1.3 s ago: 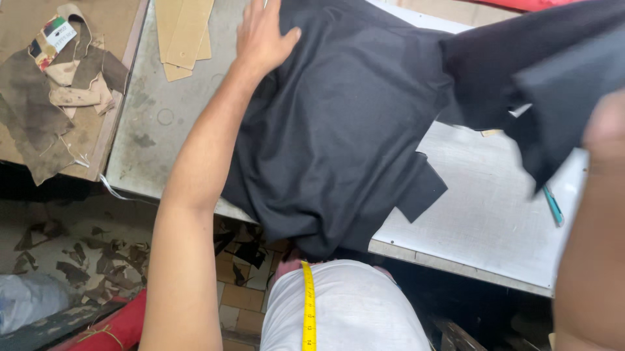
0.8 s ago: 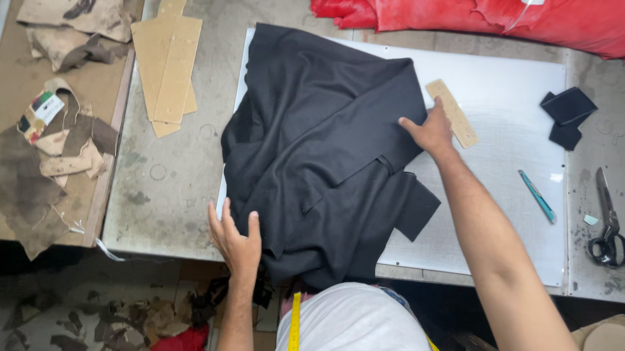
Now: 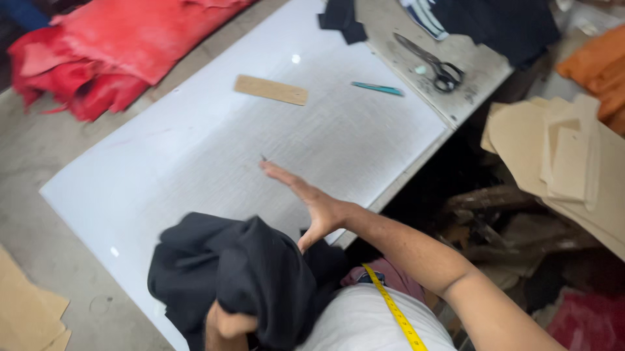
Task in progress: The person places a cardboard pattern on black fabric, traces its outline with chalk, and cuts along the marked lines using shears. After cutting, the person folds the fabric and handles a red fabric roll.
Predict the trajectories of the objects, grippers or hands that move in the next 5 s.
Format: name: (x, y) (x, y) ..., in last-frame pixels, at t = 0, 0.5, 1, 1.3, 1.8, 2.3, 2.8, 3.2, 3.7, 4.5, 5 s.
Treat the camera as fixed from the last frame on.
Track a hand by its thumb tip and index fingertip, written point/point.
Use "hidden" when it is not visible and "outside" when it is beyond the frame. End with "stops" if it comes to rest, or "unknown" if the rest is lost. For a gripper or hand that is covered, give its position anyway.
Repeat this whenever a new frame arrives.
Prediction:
large black fabric piece: (239, 278) (334, 202) (507, 247) (514, 253) (501, 227) hidden hidden hidden hidden hidden hidden
teal utility knife: (378, 89) (378, 89) (378, 89) (378, 89) (378, 89) (378, 89) (382, 79) (441, 44) (415, 32) (426, 22) (426, 22)
red leather roll: (146, 39) (146, 39) (146, 39) (146, 39) (146, 39) (146, 39) (146, 39) (146, 39) (146, 39) outside outside
left hand: (233, 268)/(234, 254) (325, 205)/(331, 180) (371, 173)/(365, 158) (371, 179)/(361, 165) (368, 190)/(357, 174) (365, 186)/(355, 169) (358, 191)/(349, 174) (344, 162)/(341, 152) (137, 75)/(108, 68) outside (147, 86)/(157, 103)
right hand: (300, 259)/(265, 177) (354, 283)/(339, 239) (501, 272)/(503, 252) (516, 222)/(527, 224) (464, 227)/(466, 215) (401, 128)/(395, 121) (385, 85)/(383, 75) (450, 47)/(445, 52) (414, 29)/(415, 22) (335, 80)/(329, 74) outside/(278, 2)

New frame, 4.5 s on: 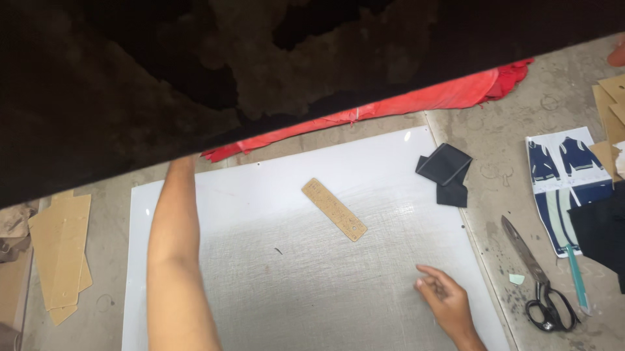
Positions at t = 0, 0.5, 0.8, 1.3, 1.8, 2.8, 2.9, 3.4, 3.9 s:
red leather roll: (376, 105) (406, 166) (429, 172) (414, 242) (235, 309) outside outside outside outside
left hand: (216, 99)/(214, 106) (210, 229)/(216, 238) (239, 201)/(231, 204) (212, 282)/(213, 303) outside (227, 234)/(234, 236) (229, 235)/(233, 231) (219, 237)/(227, 232) (187, 322)/(204, 315)
right hand: (419, 284)/(418, 268) (427, 168)/(407, 170) (406, 174)/(385, 172) (464, 205)/(412, 181) outside/(274, 312) (264, 327)/(278, 289) (264, 330)/(279, 292) (267, 332)/(282, 292) (265, 339)/(273, 308)

